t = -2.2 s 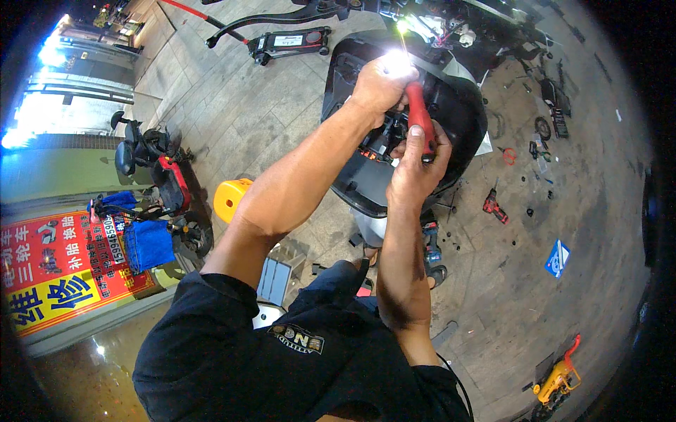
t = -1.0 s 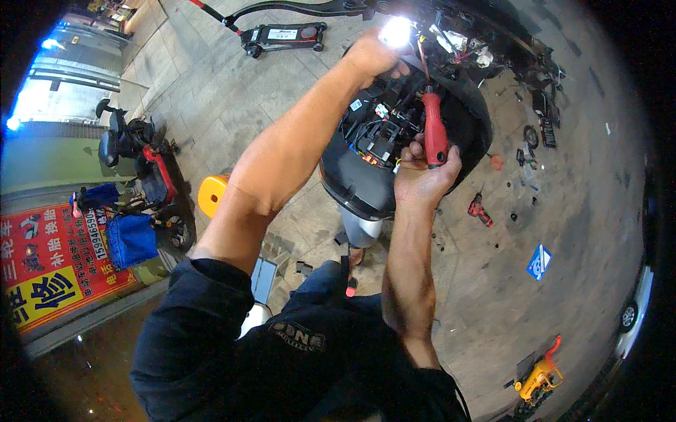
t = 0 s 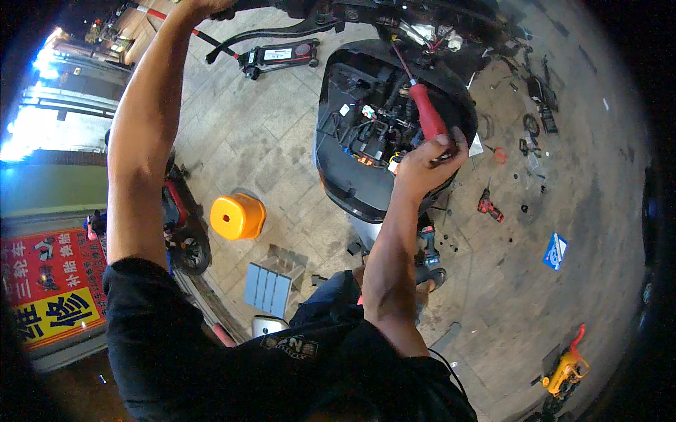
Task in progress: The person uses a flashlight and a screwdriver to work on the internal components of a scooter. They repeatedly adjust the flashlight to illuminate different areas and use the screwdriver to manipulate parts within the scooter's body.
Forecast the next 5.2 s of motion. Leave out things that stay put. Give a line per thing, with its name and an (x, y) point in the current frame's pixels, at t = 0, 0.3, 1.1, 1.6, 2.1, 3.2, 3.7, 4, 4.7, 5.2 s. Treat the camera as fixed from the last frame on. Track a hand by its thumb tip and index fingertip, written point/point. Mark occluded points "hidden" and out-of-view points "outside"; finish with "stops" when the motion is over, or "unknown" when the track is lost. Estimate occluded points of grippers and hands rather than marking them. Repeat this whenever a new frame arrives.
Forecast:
red-handled screwdriver: (423, 100) (425, 101) (408, 106) (431, 130) (439, 107) (421, 88) (419, 83) (413, 84) (411, 88) (419, 89)
small black flashlight: (220, 11) (224, 8) (362, 117) (368, 103) (375, 73) (389, 73) (392, 75) outside outside (367, 111)
left hand: outside outside/(238, 4) (364, 99)/(373, 103) (371, 84)/(382, 85) (376, 49)/(394, 58) (398, 56)/(405, 55) (401, 60)/(409, 60) outside outside (370, 89)/(382, 92)
right hand: (452, 135)/(454, 130) (445, 133)/(456, 127) (416, 140)/(430, 134) (440, 168)/(454, 164) (448, 147)/(475, 145) (432, 123)/(437, 122) (424, 123)/(433, 109) (428, 104)/(415, 92) (428, 114)/(426, 110) (435, 119)/(454, 113)

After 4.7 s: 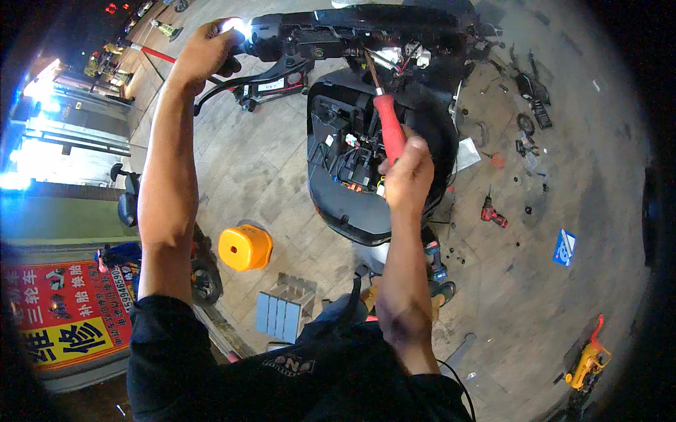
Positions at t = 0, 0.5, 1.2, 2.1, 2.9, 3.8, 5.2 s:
red-handled screwdriver: (387, 113) (392, 114) (392, 116) (404, 132) (478, 200) (515, 192) (501, 197)
small black flashlight: (230, 44) (341, 144) (341, 137) (344, 147) (468, 241) (519, 231) (503, 239)
left hand: (239, 30)/(243, 27) (340, 124)/(354, 123) (338, 116)/(354, 112) (347, 133)/(357, 122) (480, 215)/(489, 210) (520, 198)/(521, 195) (505, 201)/(509, 206)
right hand: (404, 137)/(404, 132) (408, 142)/(429, 132) (402, 154)/(429, 142) (423, 178)/(427, 165) (503, 44)/(500, 24) (462, 37)/(448, 14) (460, 41)/(439, 12)

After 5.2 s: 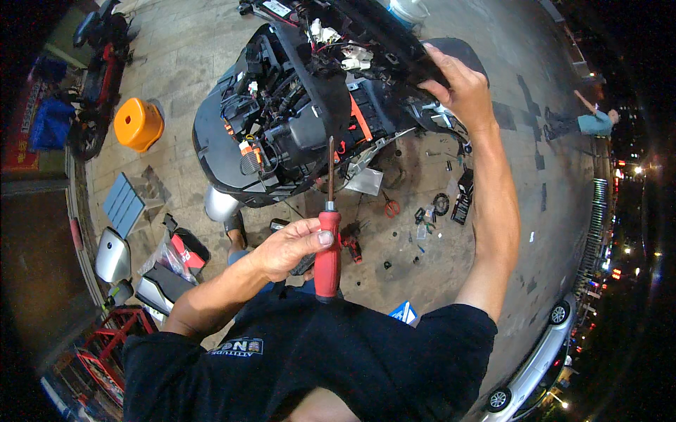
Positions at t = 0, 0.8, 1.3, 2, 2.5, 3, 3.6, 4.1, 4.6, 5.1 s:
red-handled screwdriver: (330, 227) (326, 225) (324, 171) (343, 163) (348, 171) (378, 173) (375, 158) (368, 162) (366, 159) (351, 165)
small black flashlight: (304, 263) (304, 262) (301, 225) (317, 219) (320, 228) (346, 231) (346, 223) (337, 226) (340, 218) (322, 226)
black scooter handlebar assembly: (364, 30) (367, 31) (357, 25) (364, 24) (371, 24) (383, 25) (384, 24) (373, 31) (373, 31) (365, 26)
left hand: (329, 233)/(335, 241) (329, 229)/(336, 238) (323, 169)/(339, 189) (341, 164)/(354, 195) (345, 177)/(354, 212) (377, 174)/(387, 209) (365, 156)/(395, 188) (361, 160)/(383, 192) (369, 159)/(380, 189) (350, 162)/(360, 197)
right hand: (421, 83)/(427, 47) (414, 73)/(417, 27) (419, 74)/(426, 30) (423, 73)/(432, 34) (429, 84)/(441, 41) (441, 86)/(452, 54) (444, 87)/(456, 56) (445, 98)/(467, 79) (399, 218)/(444, 166) (431, 72)/(439, 44)

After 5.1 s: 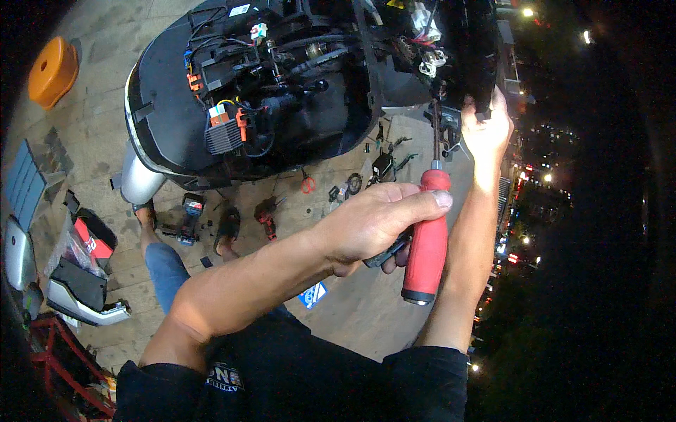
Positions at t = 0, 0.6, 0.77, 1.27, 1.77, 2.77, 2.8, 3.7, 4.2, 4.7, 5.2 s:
red-handled screwdriver: (435, 191) (440, 177) (437, 165) (483, 202) (474, 209) (405, 217) (405, 216) (394, 219) (394, 216) (396, 212) (399, 210)
small black flashlight: (388, 252) (398, 233) (397, 219) (417, 199) (438, 212) (423, 203) (422, 201) (410, 195) (410, 192) (411, 187) (416, 182)
black scooter handlebar assembly: (456, 38) (458, 45) (458, 45) (458, 45) (458, 45) (469, 49) (467, 49) (460, 44) (469, 41) stops
left hand: (446, 193)/(434, 224) (452, 177)/(445, 206) (447, 168)/(439, 195) (440, 168)/(443, 175) (443, 183)/(458, 209) (417, 173)/(438, 205) (416, 174)/(437, 206) (404, 171)/(425, 200) (406, 169)/(426, 199) (407, 164)/(425, 195) (412, 160)/(429, 193)
right hand: (466, 98)/(486, 80) (469, 117)/(501, 98) (493, 213)/(497, 163) (476, 260)/(502, 243) (462, 266)/(492, 254) (472, 115)/(481, 98) (474, 114)/(483, 99) (484, 94)/(485, 89) (487, 94)/(497, 78) stops

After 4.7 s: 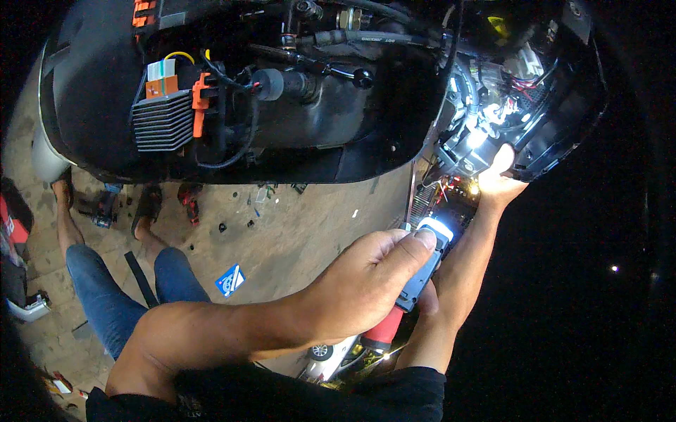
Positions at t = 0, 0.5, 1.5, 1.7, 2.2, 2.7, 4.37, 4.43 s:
red-handled screwdriver: (396, 295) (400, 292) (342, 286) (341, 289) (339, 295) (338, 302) (364, 328) (367, 331)
small black flashlight: (424, 264) (431, 259) (374, 243) (373, 243) (370, 249) (366, 259) (389, 304) (392, 307)
black scooter handlebar assembly: (541, 95) (541, 98) (559, 108) (563, 107) (572, 113) (586, 103) (541, 73) (543, 75)
left hand: (430, 234)/(436, 275) (436, 229)/(441, 273) (372, 212)/(386, 254) (372, 213)/(388, 252) (366, 222)/(385, 251) (364, 233)/(382, 266) (397, 279)/(410, 303) (400, 282)/(415, 305)
right hand: (506, 141)/(520, 129) (505, 142)/(516, 131) (517, 159)/(537, 156) (519, 160)/(538, 155) (522, 157)/(546, 153) (544, 155)/(552, 147) (496, 136)/(514, 120) (497, 135)/(517, 119)

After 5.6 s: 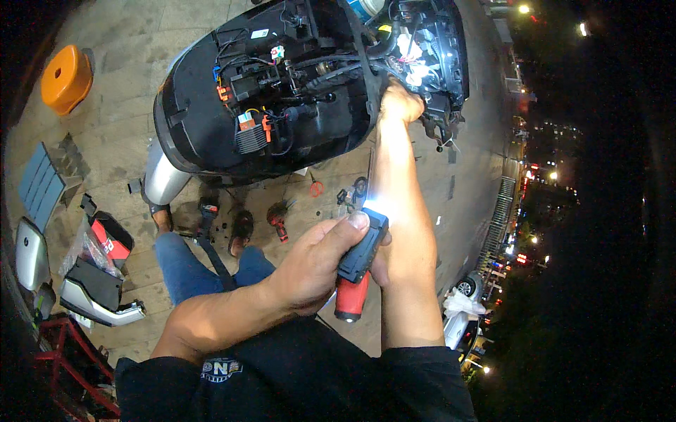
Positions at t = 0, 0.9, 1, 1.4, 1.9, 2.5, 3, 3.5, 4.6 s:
red-handled screwdriver: (358, 264) (362, 264) (361, 264) (373, 235) (395, 198) (386, 137) (387, 131) stops
small black flashlight: (362, 244) (365, 235) (364, 234) (396, 214) (384, 194) (370, 160) (352, 154) (346, 146) (344, 150)
left hand: (361, 214)/(388, 243) (362, 205)/(386, 225) (361, 204)/(384, 223) (396, 201)/(401, 217) (392, 182)/(389, 198) (374, 133)/(380, 163) (355, 127)/(361, 155) (349, 120)/(358, 147) (344, 123)/(356, 154)
right hand: (391, 80)/(396, 82) (390, 79)/(394, 84) (388, 78)/(391, 82) (380, 224)/(377, 206) (380, 228)/(384, 218) (380, 163)/(381, 152) (378, 156)/(384, 147) (374, 153)/(384, 147) (383, 156)/(369, 138)

